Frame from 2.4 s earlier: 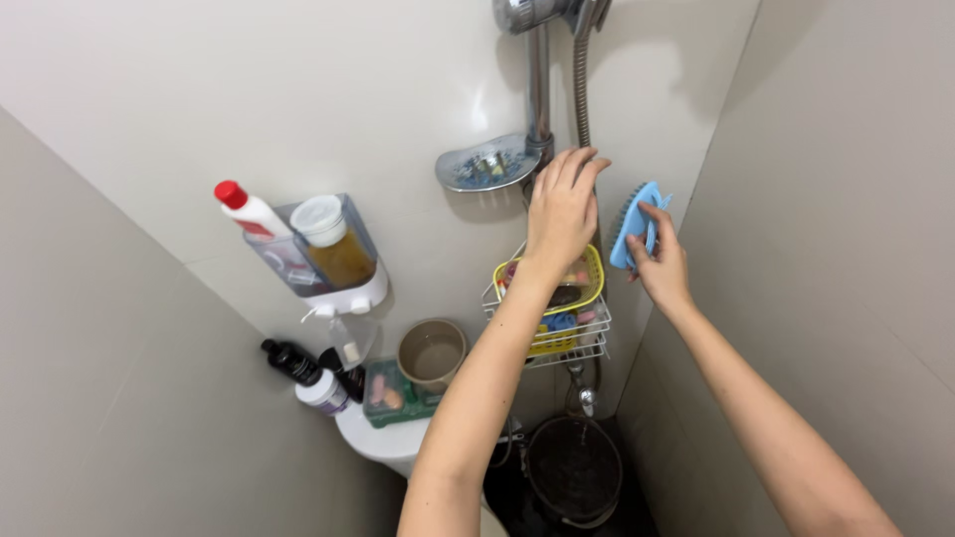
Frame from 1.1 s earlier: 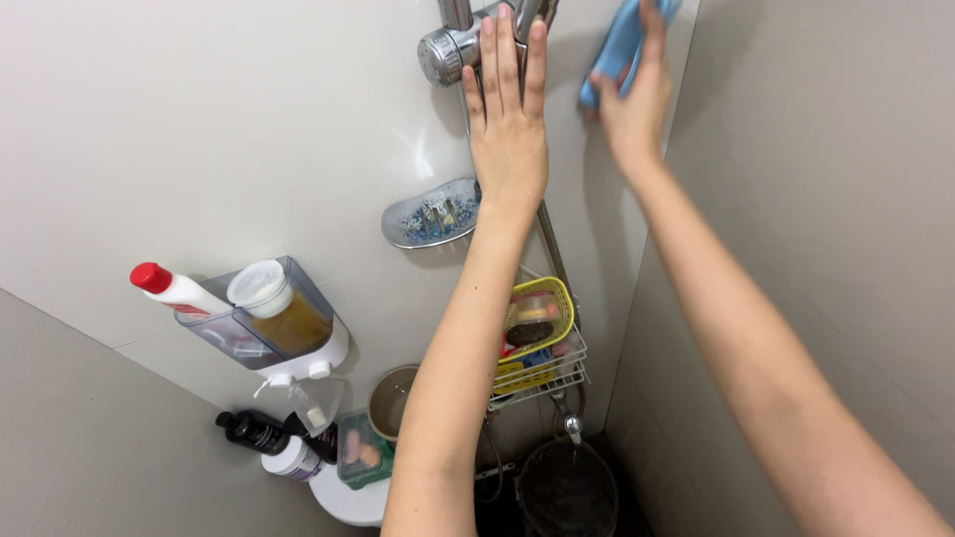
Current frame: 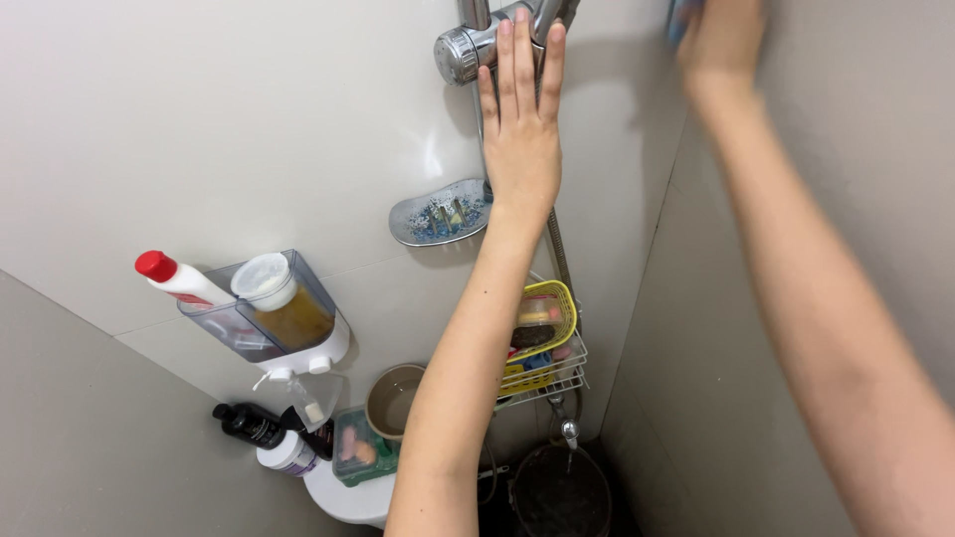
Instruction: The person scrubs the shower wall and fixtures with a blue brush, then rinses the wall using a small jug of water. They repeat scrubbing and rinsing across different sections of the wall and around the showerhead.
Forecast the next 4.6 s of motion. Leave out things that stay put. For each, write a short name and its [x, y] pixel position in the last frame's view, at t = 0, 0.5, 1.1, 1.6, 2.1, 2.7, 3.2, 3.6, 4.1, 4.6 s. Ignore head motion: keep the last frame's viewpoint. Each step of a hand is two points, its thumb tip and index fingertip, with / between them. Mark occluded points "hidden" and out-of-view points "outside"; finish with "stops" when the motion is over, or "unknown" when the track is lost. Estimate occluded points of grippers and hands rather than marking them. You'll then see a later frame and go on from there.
blue scrub brush: [680, 18] [659, 65] [594, 215] [630, 192] [669, 107] [647, 137] [665, 141] [658, 192] [642, 227] [593, 217]
right hand: [702, 16]/[693, 8] [667, 110]/[657, 43] [597, 248]/[582, 207] [616, 212]/[648, 165] [652, 146]/[681, 88] [633, 171]/[660, 117] [652, 184]/[669, 129] [649, 236]/[660, 181] [624, 258]/[640, 214] [578, 250]/[602, 204]

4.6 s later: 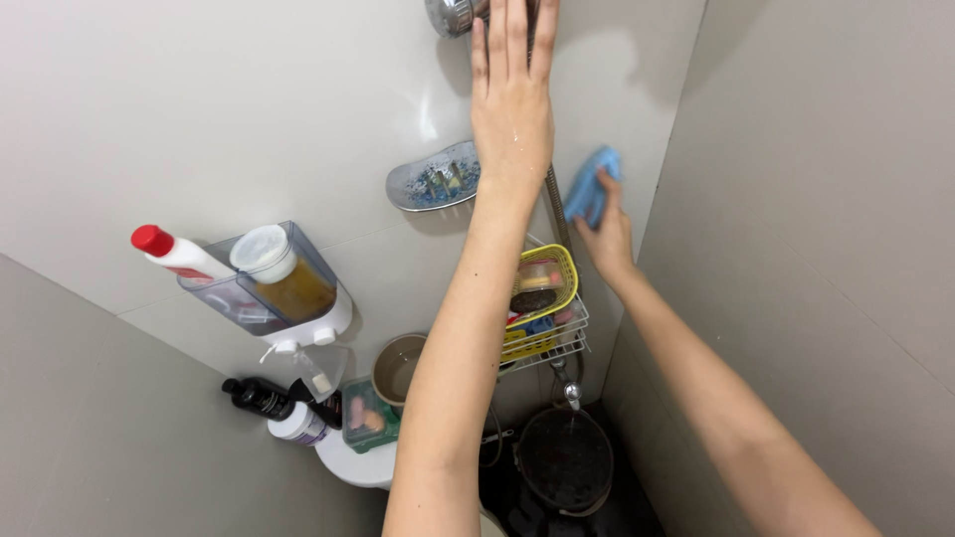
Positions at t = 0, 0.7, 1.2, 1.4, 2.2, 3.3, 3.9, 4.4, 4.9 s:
blue scrub brush: [592, 186] [595, 154] [612, 216] [583, 137] [584, 158] [618, 216] [622, 245] [688, 229] [706, 240]
left hand: [521, 81]/outside [513, 87]/outside [515, 86]/outside [510, 81]/outside [510, 82]/outside [522, 82]/outside [518, 83]/outside [509, 89]/outside [601, 190]/[597, 136]
right hand: [577, 222]/[601, 172] [567, 180]/[613, 133] [584, 228]/[635, 200] [547, 163]/[600, 119] [557, 188]/[598, 149] [595, 227]/[647, 193] [619, 262]/[638, 221] [693, 258]/[715, 208] [719, 242]/[696, 224]

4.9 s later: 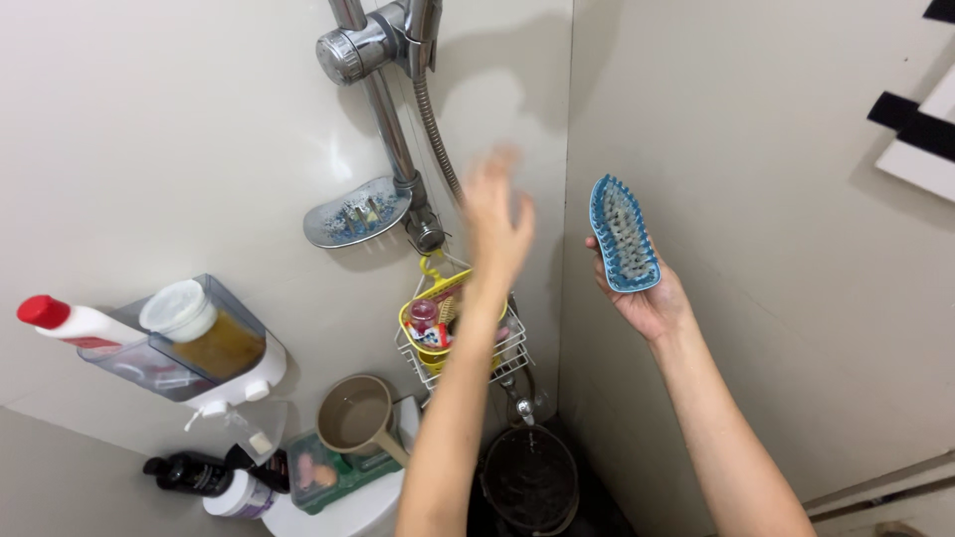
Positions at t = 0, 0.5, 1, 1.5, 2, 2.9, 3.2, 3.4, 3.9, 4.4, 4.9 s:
blue scrub brush: [622, 234] [621, 287] [617, 223] [602, 220] [656, 141] [793, 53] [781, 168] [833, 65] [819, 73] [680, 141] [653, 158]
left hand: [522, 201]/[509, 152] [595, 274]/[604, 264] [617, 202]/[602, 202] [608, 205]/[574, 199] [678, 135]/[633, 111] [807, 83]/[754, 33] [810, 185]/[775, 113] [856, 98]/[811, 31] [837, 106]/[800, 33] [707, 134]/[658, 108] [678, 147]/[636, 127]
right hand: [633, 234]/[611, 221] [622, 286]/[603, 286] [665, 280]/[668, 260] [744, 263]/[732, 230] [735, 255]/[722, 212] [734, 271]/[719, 257] [757, 292]/[736, 275] [762, 295]/[740, 279] [758, 297]/[739, 285] [777, 246]/[759, 200] [703, 168]/[695, 107]

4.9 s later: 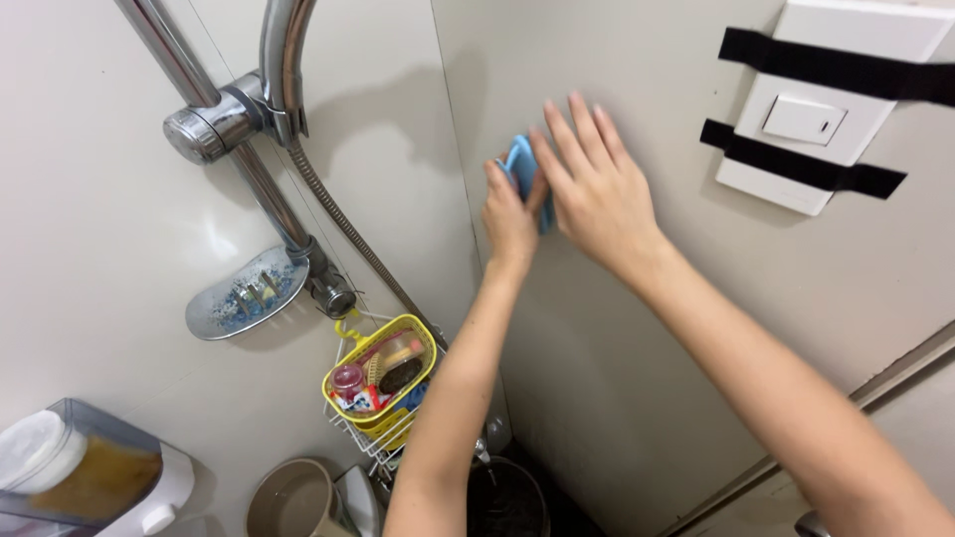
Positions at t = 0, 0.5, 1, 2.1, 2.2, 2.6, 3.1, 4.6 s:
blue scrub brush: [527, 179] [500, 117] [485, 108] [486, 225] [473, 203] [443, 158] [467, 208] [408, 145]
left hand: [544, 166]/[505, 155] [516, 112]/[472, 105] [495, 86]/[460, 97] [487, 202]/[457, 212] [482, 187]/[449, 192] [462, 154]/[447, 130] [479, 210]/[467, 201] [428, 139]/[407, 126]
right hand: [563, 181]/[539, 132] [545, 123]/[515, 61] [542, 119]/[519, 58] [545, 115]/[521, 67] stops

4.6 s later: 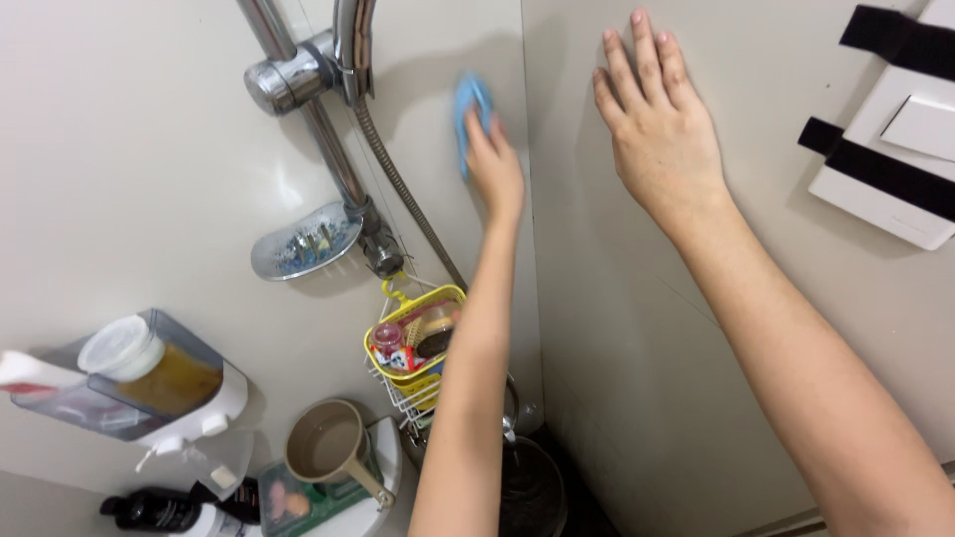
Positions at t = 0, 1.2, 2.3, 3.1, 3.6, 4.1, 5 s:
blue scrub brush: [472, 122] [498, 187] [370, 122] [338, 63] [352, 110] [348, 99] [346, 110]
left hand: [493, 120]/[474, 102] [518, 176]/[513, 169] [275, 93]/[227, 60] [283, 76]/[271, 61] [281, 72]/[272, 61] [278, 74]/[270, 60] [273, 73]/[266, 61]
right hand: [623, 116]/[604, 67] [618, 119]/[604, 82] [389, 181]/[337, 122] [341, 134]/[304, 53] [361, 166]/[322, 98] [359, 152]/[317, 81] [365, 157]/[319, 91]

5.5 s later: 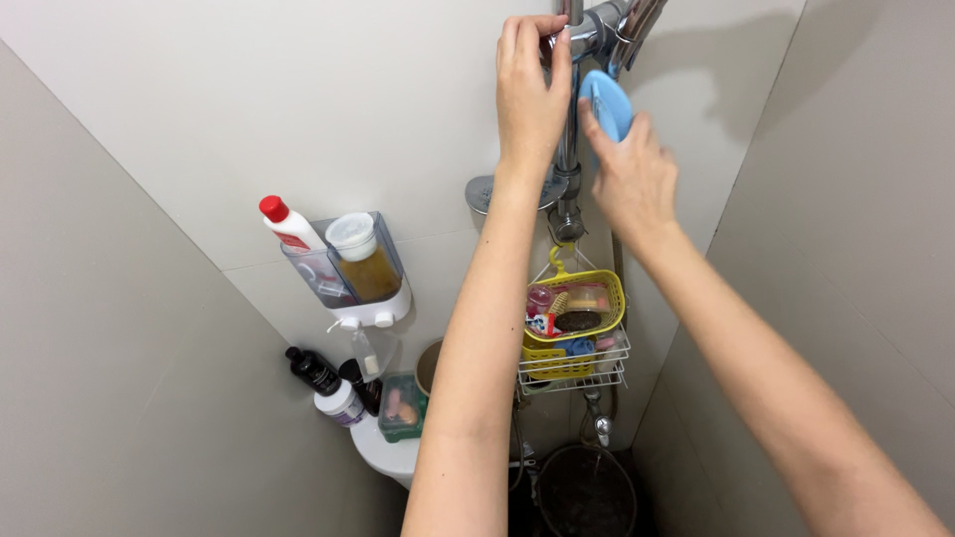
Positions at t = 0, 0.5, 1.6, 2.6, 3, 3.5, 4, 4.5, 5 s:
blue scrub brush: [606, 110] [604, 87] [583, 191] [502, 375] [454, 393] [401, 390] [404, 377] [406, 371] [405, 383]
beige water dipper with handle: [427, 365] [427, 365] [427, 365] [427, 365] [427, 365] [433, 362] [429, 356] [448, 367] [490, 406]
left hand: [563, 34]/[558, 24] [559, 33]/[554, 23] [555, 40]/[537, 33] [473, 355]/[476, 354] [462, 388]/[449, 372] [420, 395]/[390, 373] [420, 381]/[395, 366] [413, 375]/[393, 370] [485, 416]/[485, 380]
right hand: [609, 156]/[579, 97] [621, 141]/[576, 86] [590, 211]/[562, 167] [518, 360]/[505, 343] [476, 385]/[466, 364] [481, 389]/[490, 394] [492, 387]/[494, 395] [517, 390]/[529, 411] [580, 403]/[578, 416]

